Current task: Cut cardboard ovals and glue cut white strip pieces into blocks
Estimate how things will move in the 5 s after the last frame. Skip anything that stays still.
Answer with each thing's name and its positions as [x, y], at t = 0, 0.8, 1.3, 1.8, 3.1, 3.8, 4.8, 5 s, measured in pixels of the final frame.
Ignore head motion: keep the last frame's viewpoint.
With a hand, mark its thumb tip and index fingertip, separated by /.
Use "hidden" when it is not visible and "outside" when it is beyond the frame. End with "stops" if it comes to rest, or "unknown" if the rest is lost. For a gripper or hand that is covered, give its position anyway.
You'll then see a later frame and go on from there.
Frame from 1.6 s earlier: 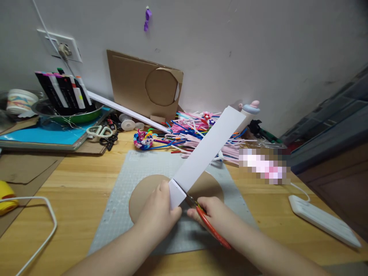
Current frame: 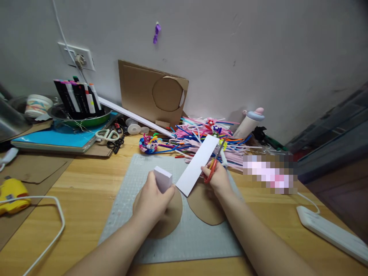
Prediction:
red and yellow handled scissors: [214, 165] [199, 178] [192, 180] [187, 185] [189, 193] [192, 186] [194, 188] [214, 194]
white foam board strip: [197, 165] [191, 151] [185, 151] [184, 148] [182, 152] [186, 151] stops
stack of white foam pieces: [163, 179] [173, 186] stops
left hand: [170, 184]/[162, 181] [178, 192]/[171, 177] [176, 194]/[169, 187] [178, 195]/[170, 185] [176, 197]/[174, 187] [179, 191]/[171, 176] stops
right hand: [201, 165]/[208, 166] [186, 178]/[189, 180] [180, 184]/[184, 184] [175, 183]/[176, 172] [172, 196]/[183, 193] [178, 187]/[185, 187] [185, 187]/[184, 188] [201, 191]/[205, 196]

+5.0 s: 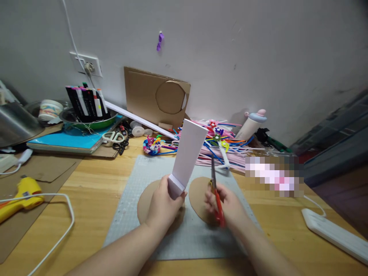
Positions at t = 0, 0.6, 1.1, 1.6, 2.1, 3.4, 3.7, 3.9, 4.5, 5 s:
red and yellow handled scissors: [216, 193] [203, 207] [201, 205] [202, 204] [196, 198] [199, 194] [217, 184] [213, 185] [200, 153] [195, 153]
stack of white foam pieces: [175, 186] [176, 186] [176, 187] [176, 186] [176, 185] [177, 186] [180, 189] [184, 196] [176, 190] [175, 189]
left hand: [182, 191]/[175, 178] [182, 192]/[176, 179] [182, 192]/[175, 180] [182, 191]/[175, 180] [182, 192]/[175, 180] [183, 193]/[176, 180] [190, 198]/[182, 182] [189, 194]/[184, 180] [177, 179]/[177, 183] [177, 179]/[176, 183]
right hand: [203, 191]/[207, 195] [198, 206]/[209, 212] [198, 203]/[207, 209] [197, 205]/[210, 207] [189, 200]/[204, 198] [192, 194]/[205, 198] [204, 181]/[212, 193] [200, 181]/[202, 192] [190, 157]/[195, 154] [189, 152]/[188, 151]

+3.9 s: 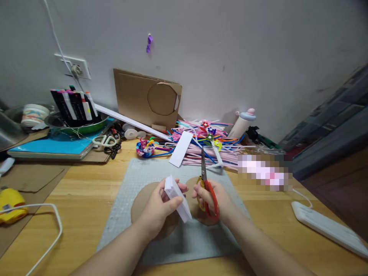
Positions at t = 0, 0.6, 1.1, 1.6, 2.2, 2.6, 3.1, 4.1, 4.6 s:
red and yellow handled scissors: [206, 186] [194, 154] [189, 154] [189, 175] [191, 187] [189, 187] [189, 187] [200, 157] [196, 156]
white foam board strip: [181, 149] [181, 149] [179, 149] [179, 156] [178, 169] [178, 171] [177, 171] [181, 171] [180, 170]
stack of white foam pieces: [178, 199] [170, 192] [169, 192] [170, 191] stops
left hand: [182, 196]/[177, 182] [170, 181]/[171, 185] [170, 182]/[170, 185] unknown
right hand: [193, 182]/[195, 193] [184, 158]/[189, 155] [183, 153]/[182, 152] [180, 180]/[184, 176] [182, 187]/[185, 189] [184, 182]/[183, 189] [181, 187]/[184, 190] [188, 172]/[189, 166] [185, 171]/[186, 165]

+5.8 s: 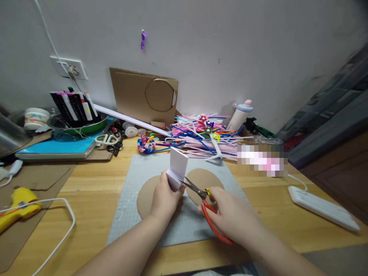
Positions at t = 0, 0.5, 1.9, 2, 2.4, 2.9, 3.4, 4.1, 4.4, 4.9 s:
red and yellow handled scissors: [207, 203] [200, 197] [196, 190] [194, 187] [193, 188] [194, 186] [190, 185] [215, 173] [225, 168] [227, 170]
white foam board strip: [179, 163] [180, 162] [180, 160] [179, 160] [180, 159] [182, 158] [181, 157] [193, 157] [193, 157] [192, 161]
stack of white foam pieces: [174, 180] [175, 181] [175, 180] [175, 179] [176, 180] [176, 179] [175, 179] [165, 177] [156, 173] [165, 179]
left hand: [182, 185]/[175, 177] [183, 184]/[176, 176] [182, 184]/[175, 176] [181, 184]/[175, 177] [182, 185]/[175, 176] [182, 185]/[175, 177] [185, 187]/[175, 176] [166, 167]/[167, 168] [165, 166]/[157, 164] [173, 173]/[169, 168]
right hand: [201, 205]/[213, 206] [193, 197]/[206, 200] [188, 197]/[203, 189] [186, 194]/[201, 188] [186, 190]/[200, 190] [188, 189]/[201, 187] [188, 187]/[198, 188] [214, 177]/[218, 179] [223, 172]/[228, 176] [195, 159]/[184, 158]

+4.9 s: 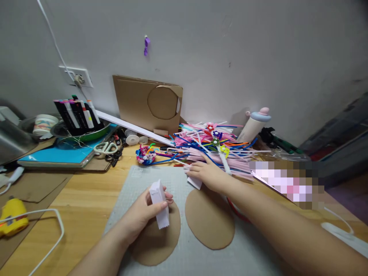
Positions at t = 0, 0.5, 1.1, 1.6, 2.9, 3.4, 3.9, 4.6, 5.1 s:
white foam board strip: [194, 182] [175, 200] hidden hidden hidden hidden hidden hidden hidden
stack of white foam pieces: [160, 204] [163, 204] [167, 204] [162, 201] [163, 179] [163, 179] [163, 179] [163, 179] [168, 177]
brown cardboard oval: [156, 232] [156, 232] [156, 232] [156, 232] [156, 232] [156, 232] [156, 232] [169, 230] [171, 220]
brown cardboard oval: [209, 219] [209, 219] [209, 219] [209, 219] [209, 219] [209, 219] [209, 219] [222, 224] [226, 220]
right hand: [198, 176]/[185, 175] [169, 220]/[165, 188] [176, 222]/[173, 184] [180, 208]/[176, 190] [187, 197]/[182, 191] [177, 183]/[179, 184] [197, 177]/[191, 168] [194, 228]/[190, 203] [193, 211]/[189, 192]

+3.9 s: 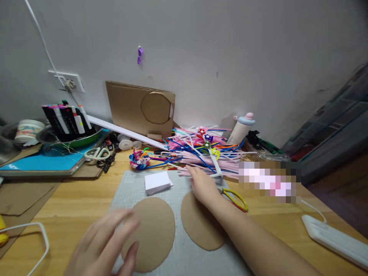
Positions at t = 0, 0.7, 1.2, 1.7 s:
brown cardboard oval: [149, 233] [163, 234] [166, 223] [166, 223]
brown cardboard oval: [202, 222] [215, 223] [218, 219] [218, 219]
right hand: [190, 180]/[185, 171] [189, 230]/[185, 206] [187, 213]/[183, 195] [186, 216]/[179, 202]

